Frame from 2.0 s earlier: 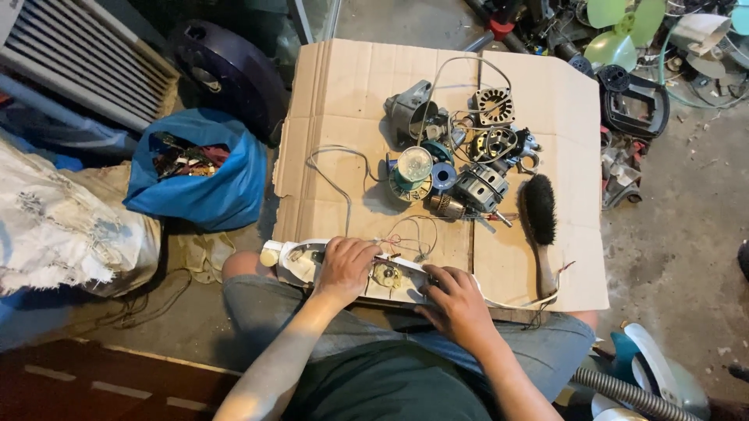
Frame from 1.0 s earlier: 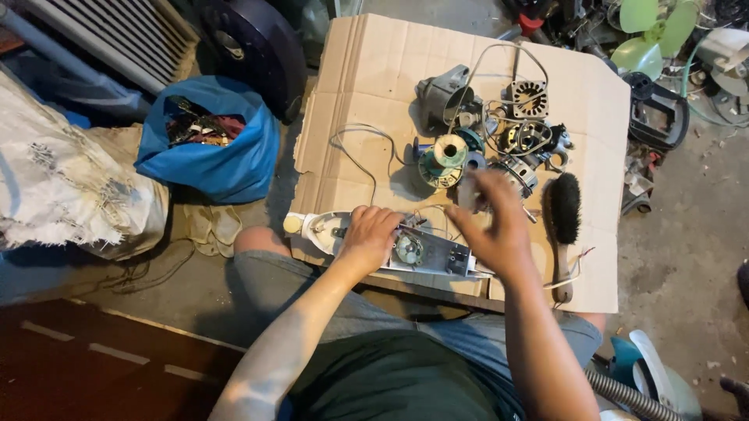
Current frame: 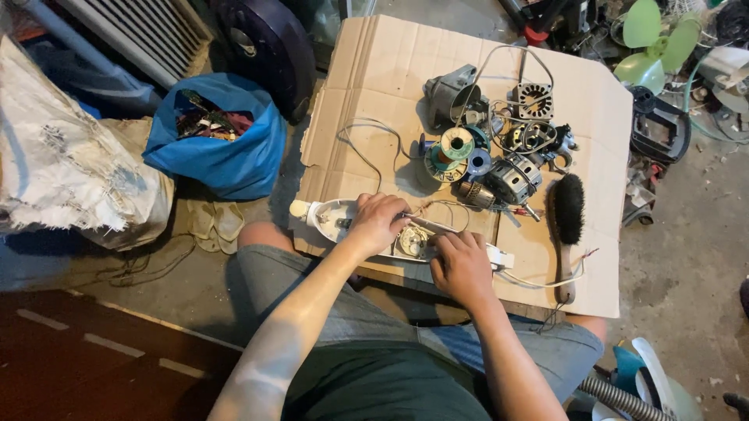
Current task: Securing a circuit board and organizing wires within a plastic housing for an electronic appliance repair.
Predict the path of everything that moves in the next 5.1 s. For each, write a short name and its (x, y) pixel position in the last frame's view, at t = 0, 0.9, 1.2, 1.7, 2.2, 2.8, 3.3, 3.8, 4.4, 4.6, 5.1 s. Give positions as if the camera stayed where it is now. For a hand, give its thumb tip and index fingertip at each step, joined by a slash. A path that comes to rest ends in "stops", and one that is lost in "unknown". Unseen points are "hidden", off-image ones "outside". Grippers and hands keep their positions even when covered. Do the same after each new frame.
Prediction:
clear round plastic cover: (430, 249) (414, 243) stops
right hand: (437, 259)/(436, 249) (428, 245)/(422, 232) (414, 249)/(423, 233) (429, 242)/(412, 237) (434, 242)/(423, 236) (427, 257)/(418, 225) (412, 254)/(420, 225) (424, 248)/(414, 226) (435, 247)/(421, 228) (431, 248)/(419, 231) (402, 249)/(414, 229)

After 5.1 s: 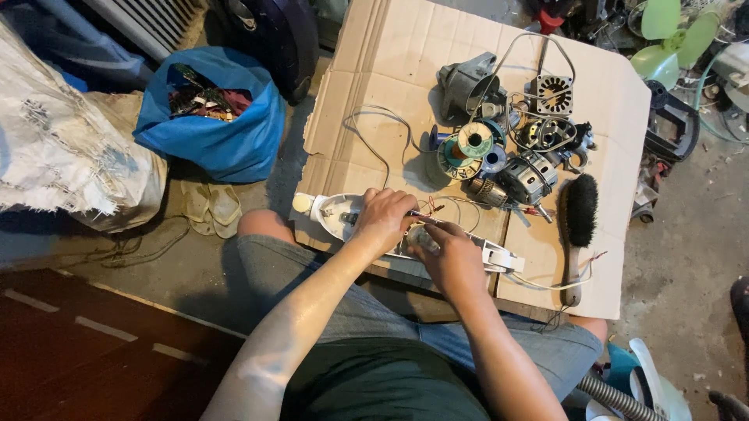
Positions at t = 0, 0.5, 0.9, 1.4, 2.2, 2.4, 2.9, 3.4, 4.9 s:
right hand: (411, 248)/(423, 228) (411, 247)/(426, 226) (411, 249)/(425, 232) (408, 249)/(426, 228) (409, 247)/(426, 229) (407, 248)/(425, 229) (408, 247)/(425, 231) (444, 243)/(427, 230) (407, 249)/(434, 233)

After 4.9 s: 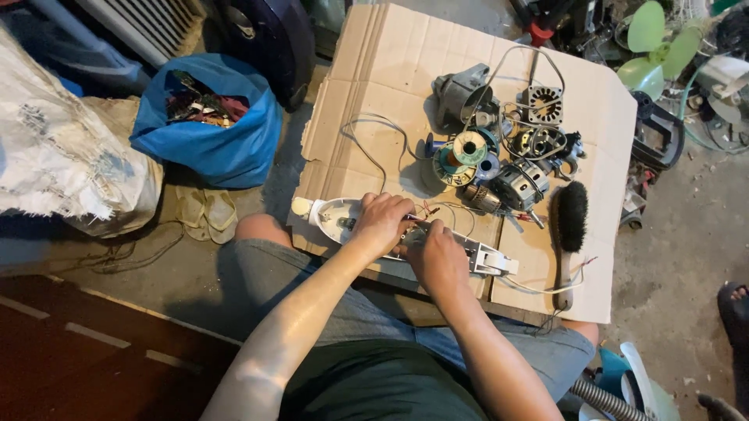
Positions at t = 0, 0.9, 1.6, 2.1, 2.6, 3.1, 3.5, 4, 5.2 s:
left hand: (411, 226)/(409, 216) (410, 225)/(409, 215) (412, 225)/(410, 215) (412, 226)/(410, 215) (413, 226)/(411, 217) (404, 241)/(415, 227) (403, 244)/(409, 234) (402, 241)/(413, 232) (410, 240)/(409, 231)
right hand: (403, 254)/(429, 239) (424, 262)/(415, 226) (422, 259)/(412, 238) (439, 246)/(411, 241) (451, 255)/(449, 248) (454, 256)/(450, 247) (452, 253)/(446, 244) (451, 250)/(439, 231) (445, 237)/(439, 229)

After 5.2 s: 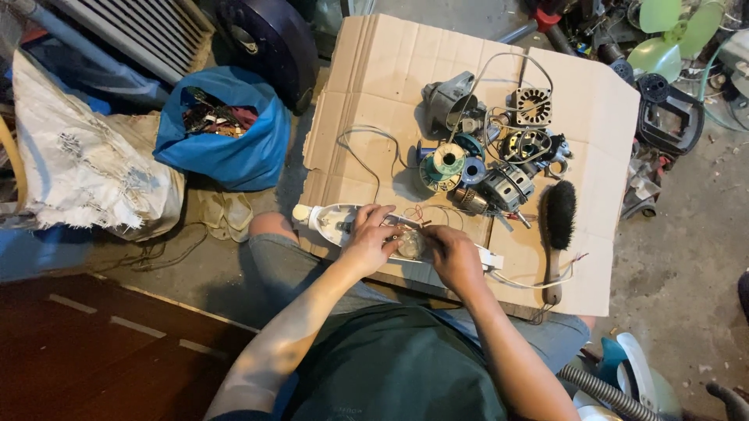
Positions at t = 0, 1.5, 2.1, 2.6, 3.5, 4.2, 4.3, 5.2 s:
right hand: (428, 242)/(423, 235) (427, 253)/(418, 244) (423, 256)/(416, 244) (425, 253)/(419, 247) (417, 258)/(415, 247) stops

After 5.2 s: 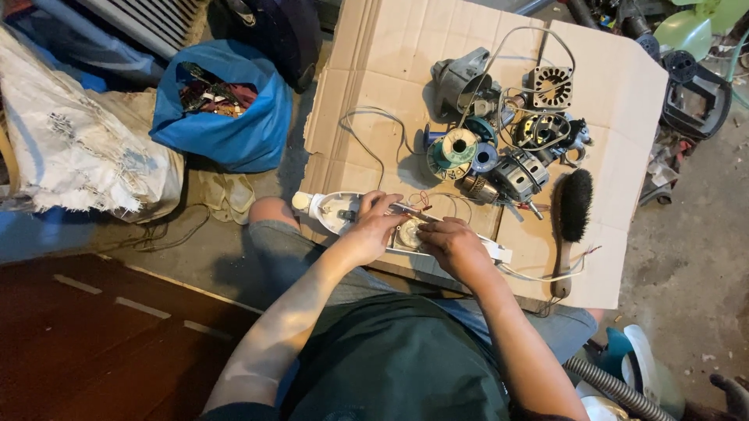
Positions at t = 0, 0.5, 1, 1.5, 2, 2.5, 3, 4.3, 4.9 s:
clear round plastic cover: (411, 234) (410, 235) (411, 235) (411, 235) (411, 237) (415, 237) (428, 233) (413, 237) (413, 237)
right hand: (424, 247)/(418, 240) (421, 249)/(420, 240) (419, 251)/(417, 235) (418, 251)/(418, 240) (423, 250)/(412, 230) (429, 258)/(426, 222) (425, 251)/(425, 219) (423, 243)/(429, 232) (424, 239)/(430, 230)

